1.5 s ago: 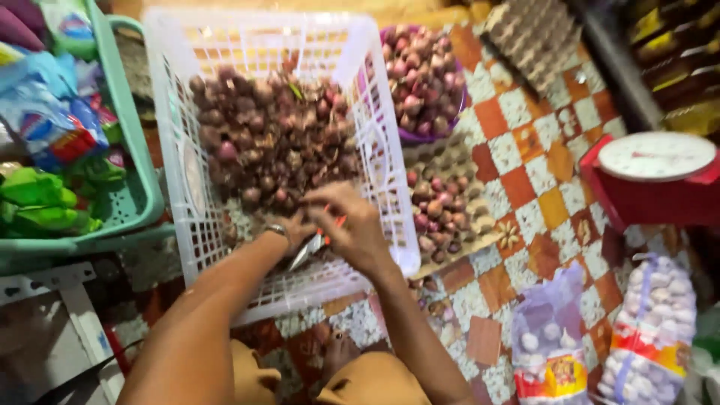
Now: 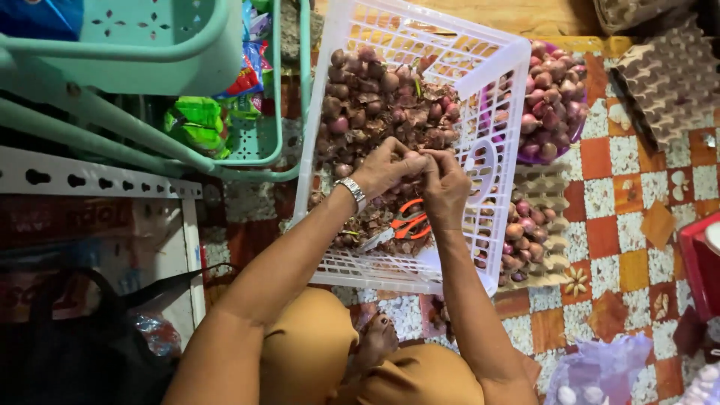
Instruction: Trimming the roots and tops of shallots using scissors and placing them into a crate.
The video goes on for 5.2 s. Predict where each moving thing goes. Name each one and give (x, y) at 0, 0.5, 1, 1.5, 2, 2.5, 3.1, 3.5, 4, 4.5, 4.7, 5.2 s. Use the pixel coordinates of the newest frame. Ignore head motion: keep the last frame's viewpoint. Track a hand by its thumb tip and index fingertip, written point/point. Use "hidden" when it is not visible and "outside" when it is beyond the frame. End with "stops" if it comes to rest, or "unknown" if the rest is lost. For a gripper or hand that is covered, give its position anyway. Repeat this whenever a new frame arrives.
orange-handled scissors: (396, 230) (396, 230) (396, 230) (396, 230) (396, 230) (396, 230) (405, 235) (460, 215) (432, 200) (427, 194) (427, 193) (411, 223)
reddish-purple shallot: hidden hidden (415, 163) (415, 167) (428, 160) (397, 135) (404, 121) (393, 114) (395, 122) (402, 135) (395, 124) (439, 150)
left hand: (422, 161)/(409, 156) (431, 157)/(428, 152) (406, 141)/(400, 156) (406, 134)/(394, 147) (434, 173)/(426, 157) (405, 136)/(384, 109) (413, 125)/(412, 119) (394, 100)/(396, 92) (390, 106)/(398, 108) (398, 118)/(403, 125) (383, 100)/(402, 114) (430, 164)/(438, 146)
right hand: (424, 158)/(419, 153) (460, 163)/(468, 152) (412, 165)/(415, 144) (399, 176)/(414, 147) (413, 171)/(431, 141) (422, 175)/(422, 157) (421, 221)/(421, 214) (467, 246)/(476, 238) (431, 227)/(440, 224) (417, 213)/(423, 216) (416, 215)/(426, 223) (450, 160)/(443, 145)

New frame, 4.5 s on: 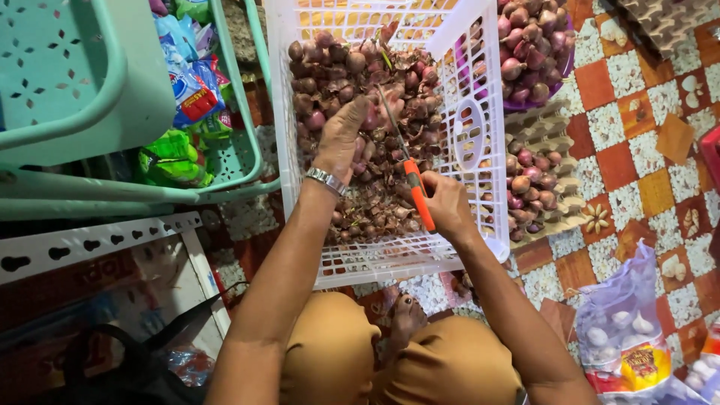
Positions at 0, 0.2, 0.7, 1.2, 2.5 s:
orange-handled scissors: (411, 170) (412, 167) (404, 201) (404, 201) (395, 178)
reddish-purple shallot: (368, 116) (357, 107) (408, 123) hidden (346, 90)
left hand: (358, 100)/(367, 106) (336, 85)/(363, 94) (402, 140)/(407, 119) (411, 156)/(403, 157) (333, 90)/(347, 78)
right hand: (403, 192)/(411, 193) (404, 194)/(417, 199) (420, 132)/(411, 116) (479, 177)/(466, 180) (405, 202)/(416, 200)

